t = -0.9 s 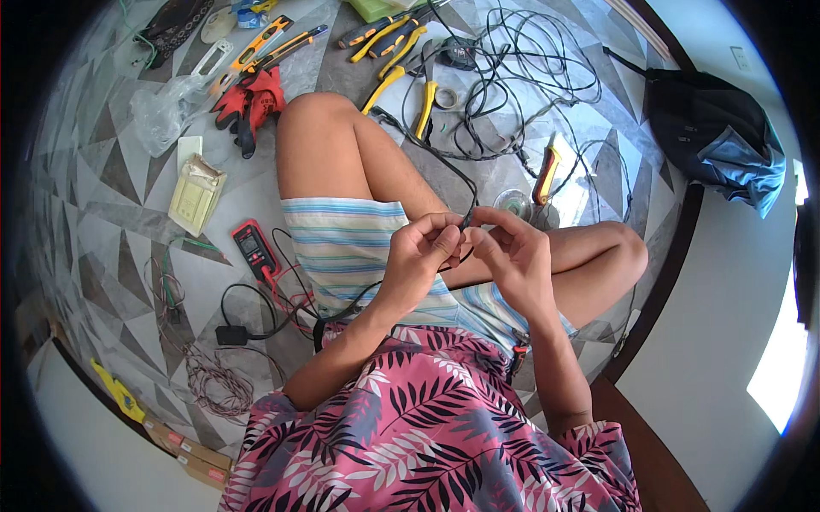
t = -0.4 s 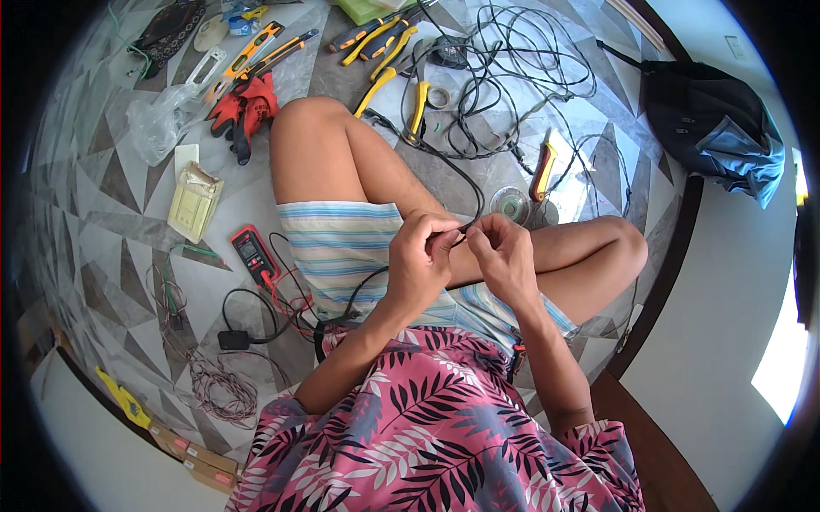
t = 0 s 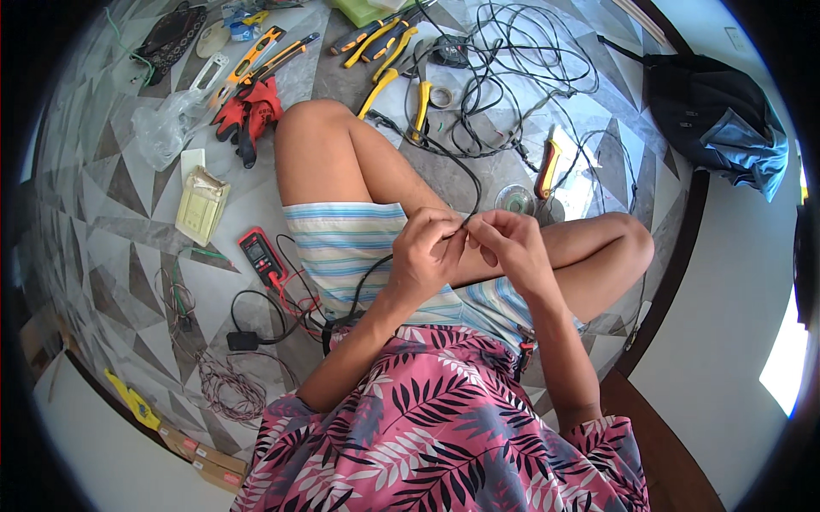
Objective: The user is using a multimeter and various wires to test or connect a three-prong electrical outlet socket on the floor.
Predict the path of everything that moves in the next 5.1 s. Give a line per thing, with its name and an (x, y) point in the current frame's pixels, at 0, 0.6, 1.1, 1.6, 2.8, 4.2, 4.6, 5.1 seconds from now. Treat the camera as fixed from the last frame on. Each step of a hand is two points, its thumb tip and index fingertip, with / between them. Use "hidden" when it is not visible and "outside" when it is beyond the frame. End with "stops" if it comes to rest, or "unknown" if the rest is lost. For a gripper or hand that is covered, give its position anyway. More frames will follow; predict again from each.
black electrical cable: (466, 221) (463, 222) (452, 231) (450, 232) (468, 231) (452, 247) (456, 245) (447, 249)
left hand: (462, 234)/(462, 223) (457, 224)/(455, 218) (442, 211)/(451, 228) (442, 228)/(437, 224) (450, 235)/(457, 223) (442, 236)/(448, 241) (441, 233)/(438, 228) (432, 243)/(431, 231)
right hand: (474, 222)/(471, 236) (482, 218)/(476, 209) (483, 236)/(468, 228) (452, 247)/(453, 231) (471, 253)/(472, 245) (477, 252)/(471, 242) (464, 291)/(473, 270) (457, 250)/(456, 228)

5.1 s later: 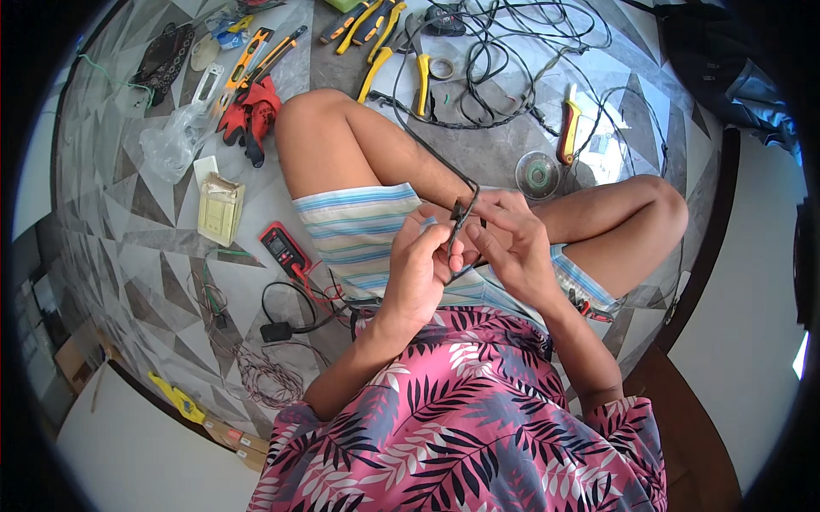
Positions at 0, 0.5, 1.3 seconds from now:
strip of black electrical tape: (459, 209) (460, 238) (479, 228)
left hand: (441, 222)/(441, 209) (441, 229)/(464, 218) (462, 216)/(481, 213)
right hand: (470, 228)/(466, 204) (473, 240)/(472, 232) (503, 239)/(510, 236)

